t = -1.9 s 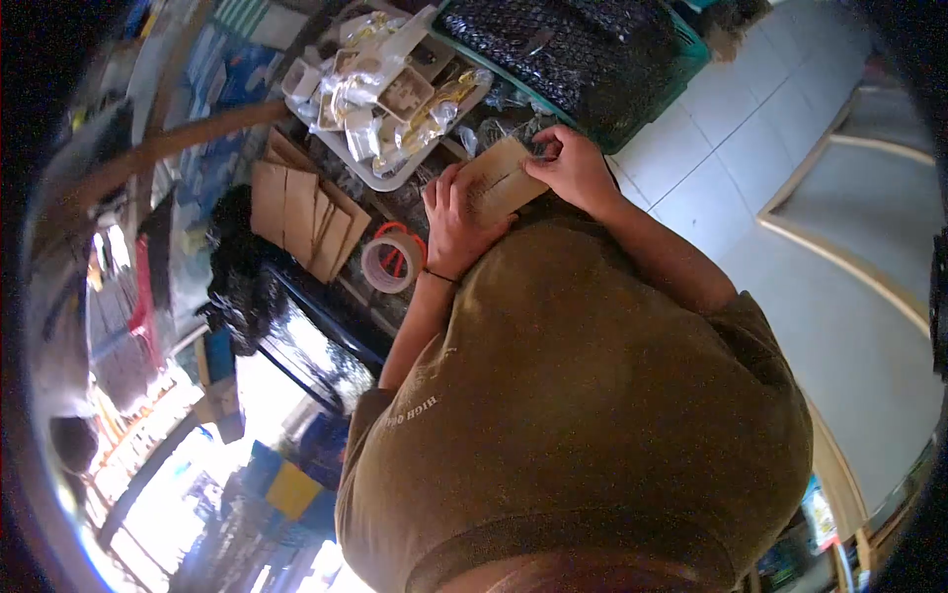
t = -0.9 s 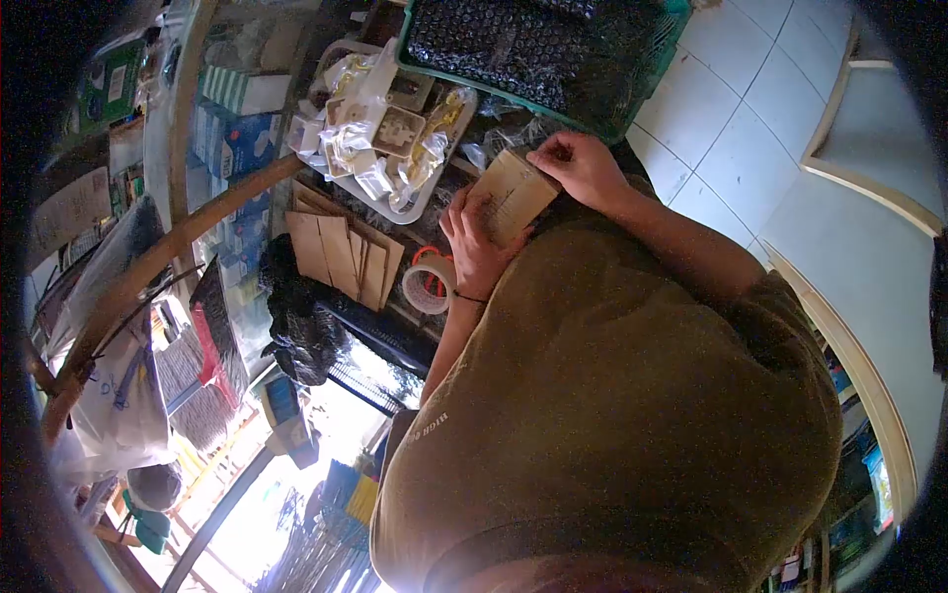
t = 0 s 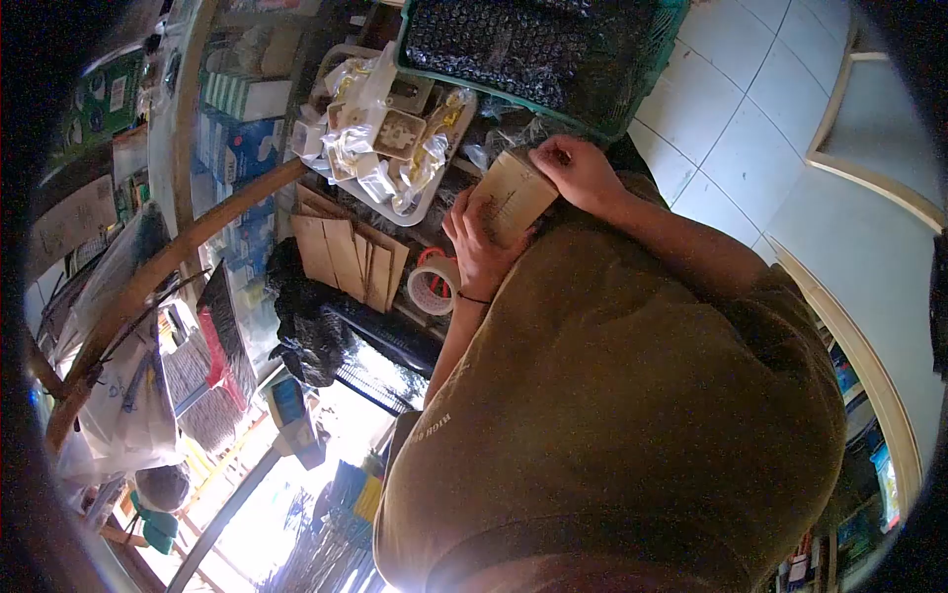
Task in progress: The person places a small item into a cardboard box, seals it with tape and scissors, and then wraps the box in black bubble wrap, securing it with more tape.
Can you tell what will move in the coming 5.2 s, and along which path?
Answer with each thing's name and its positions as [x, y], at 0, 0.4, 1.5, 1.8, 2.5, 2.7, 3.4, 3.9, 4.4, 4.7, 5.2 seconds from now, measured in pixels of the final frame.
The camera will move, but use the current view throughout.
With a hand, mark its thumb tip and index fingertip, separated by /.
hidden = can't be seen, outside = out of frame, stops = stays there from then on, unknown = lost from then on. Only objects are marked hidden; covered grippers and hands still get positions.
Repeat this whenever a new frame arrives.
small brown cardboard box: [512, 199] [514, 195] [510, 197] [510, 193] [492, 217] [473, 223] [502, 239] [461, 248] [438, 275] [427, 289] [438, 266]
left hand: [528, 229]/[484, 194] [531, 227]/[487, 193] [529, 226]/[483, 194] [524, 225]/[477, 196] [515, 241]/[463, 225] [488, 245]/[439, 240] [476, 299]/[492, 244] [427, 284]/[441, 237] [401, 296]/[419, 261] [399, 297]/[426, 254] [409, 279]/[432, 232]
right hand: [530, 161]/[540, 161] [537, 159]/[543, 159] [532, 164]/[549, 163] [526, 175]/[545, 161] [504, 163]/[533, 169] [558, 145]/[570, 164] [589, 194]/[586, 192] [506, 285]/[500, 266] [421, 329]/[412, 313] [430, 295]/[419, 282] [440, 287]/[426, 267]

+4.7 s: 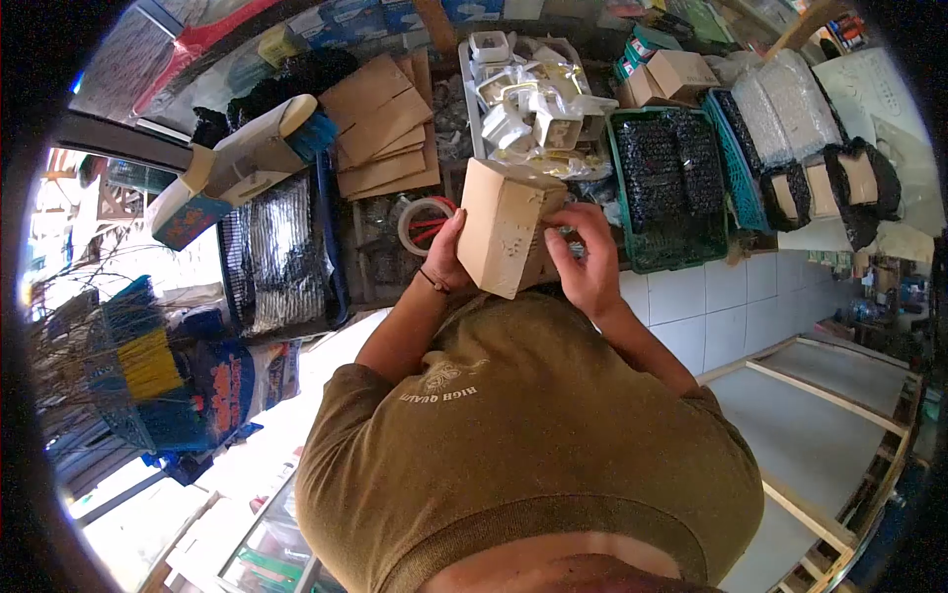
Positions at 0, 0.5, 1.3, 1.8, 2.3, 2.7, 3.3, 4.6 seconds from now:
small brown cardboard box: [510, 225] [541, 224] [551, 218] [553, 217] [561, 219] [539, 223] [550, 231] [556, 229]
left hand: [454, 204]/[500, 205] [484, 204]/[519, 200] [502, 209]/[529, 197] [510, 199]/[536, 196] [519, 197]/[543, 200] [511, 200]/[522, 207] [542, 219]/[535, 207] [568, 233]/[575, 203]
right hand: [553, 234]/[555, 219] [584, 239]/[588, 221] [587, 221]/[615, 202] [595, 210]/[615, 181] [607, 182]/[611, 176] [590, 191]/[593, 188] [589, 200]/[590, 203] [574, 226]/[580, 222]

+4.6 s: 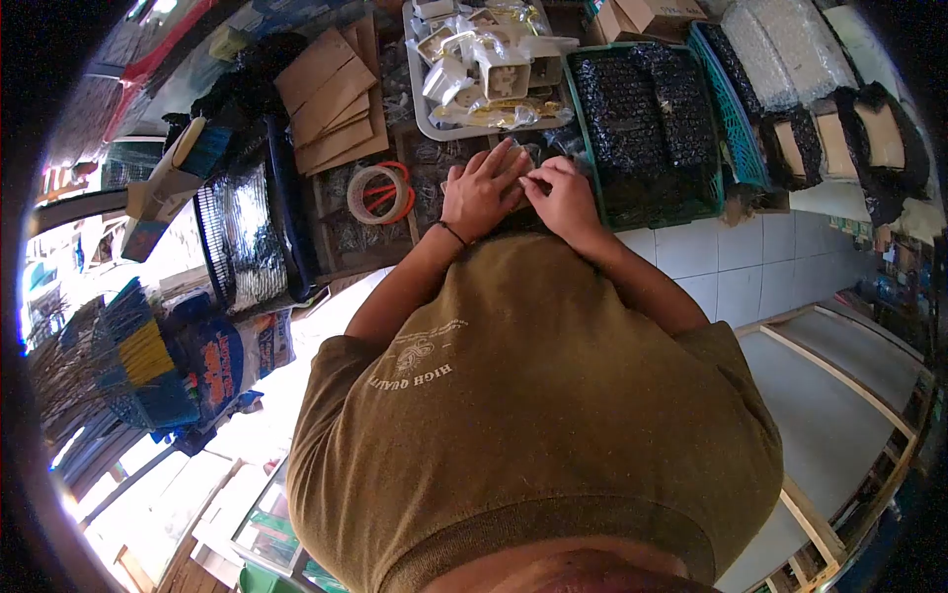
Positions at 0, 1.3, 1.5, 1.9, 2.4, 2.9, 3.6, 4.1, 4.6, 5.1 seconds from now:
small brown cardboard box: [507, 185] [515, 181] [516, 184] [506, 184] [486, 191] [439, 226] stops
roll of clear packing tape: [376, 194] [376, 194] [376, 194] [376, 194] [376, 194] [372, 196] [396, 261] [395, 273] [363, 317] [370, 330]
left hand: [519, 190]/[524, 156] [522, 193]/[513, 143] [518, 191]/[504, 143] [492, 199]/[469, 162] [386, 227]/[374, 221] [377, 221]/[371, 209] [359, 276]/[342, 260] [350, 279]/[351, 277] [303, 302]/[308, 303] [298, 314]/[300, 303]
right hand: [523, 182]/[532, 176] [565, 191]/[563, 179] [580, 193]/[575, 185] [543, 200]/[543, 169] [529, 202]/[527, 173] [445, 216]/[443, 187] [398, 289]/[403, 271] [384, 296]/[396, 280] [348, 357]/[357, 339] [361, 216]/[357, 196]

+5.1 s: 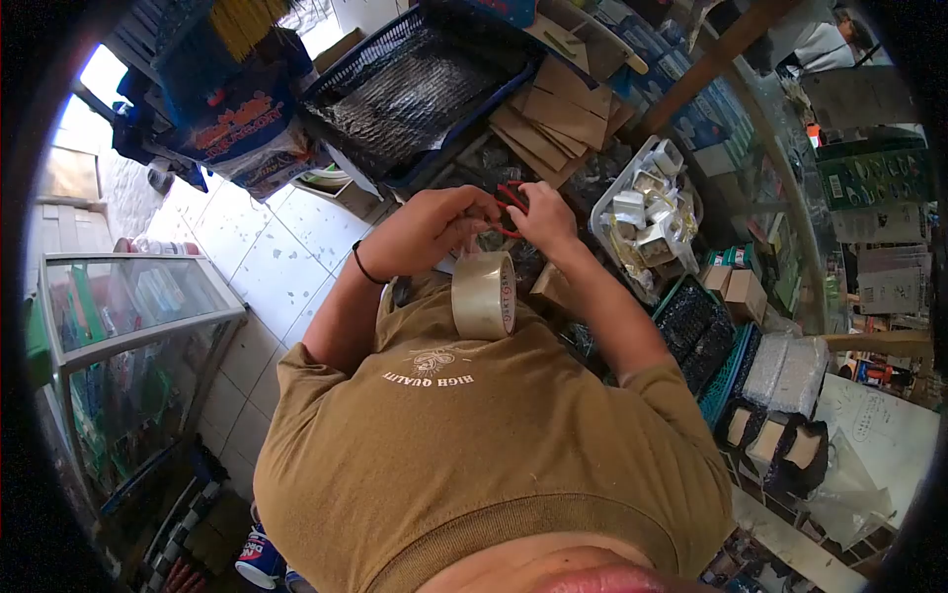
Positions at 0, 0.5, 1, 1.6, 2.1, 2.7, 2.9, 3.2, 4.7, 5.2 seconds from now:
roll of clear packing tape: [483, 295] [484, 272] [521, 271] [530, 279] stops
orange-handled scissors: [511, 205] [510, 193] [642, 267] [626, 270] [629, 258] [632, 256] [633, 256] [629, 255] [639, 250] [638, 253]
left hand: [483, 222]/[491, 218] [479, 200]/[480, 198] [542, 202]/[543, 199] [560, 211]/[558, 209] [568, 208]/[563, 208] [570, 209]/[566, 208] [570, 208]/[564, 208] [570, 210]/[565, 209] [573, 195]/[567, 200] [570, 162]/[561, 193]
right hand: [511, 207]/[522, 194] [509, 199]/[510, 181] [636, 284]/[640, 262] [622, 297]/[631, 259] [621, 283]/[632, 251] [627, 284]/[635, 250] [630, 287]/[638, 250] [625, 288]/[633, 248] [632, 278]/[649, 243] [629, 283]/[652, 244]

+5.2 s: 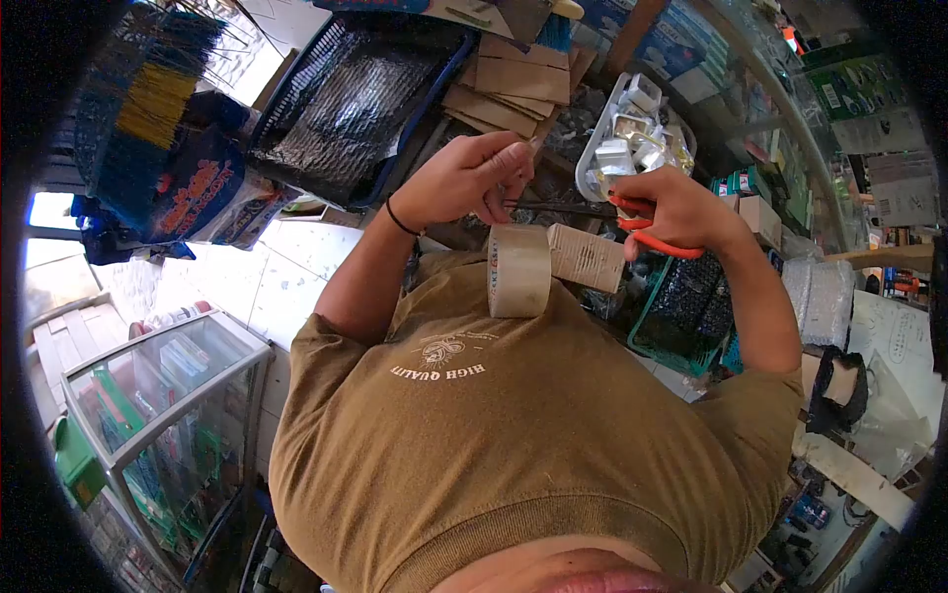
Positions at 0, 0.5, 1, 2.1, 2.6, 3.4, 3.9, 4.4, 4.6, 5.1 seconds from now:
roll of clear packing tape: [518, 270] [502, 266] [493, 268] [502, 194] stops
orange-handled scissors: [628, 218] [560, 198] [499, 189] [519, 183] stops
strip of clear tape: hidden [471, 163] [440, 188] [406, 181] [467, 227] [595, 289] [624, 340] [594, 285] [590, 265] [588, 261]
left hand: [522, 143]/[524, 177] [460, 157]/[485, 184] [421, 180]/[468, 193] [400, 175]/[393, 154] [459, 241]/[365, 202] [567, 263]/[568, 238] [620, 342]/[624, 334] [561, 274]/[556, 272] [544, 249]/[541, 249] [554, 244]/[549, 247]
right hand: [623, 257]/[640, 208] [548, 209]/[571, 192] [501, 189]/[503, 170] [488, 219]/[500, 210] [482, 223]/[477, 230] [594, 311]/[594, 305] [629, 351]/[627, 344] [624, 301]/[629, 291] [630, 282]/[637, 275] [619, 275]/[627, 272]

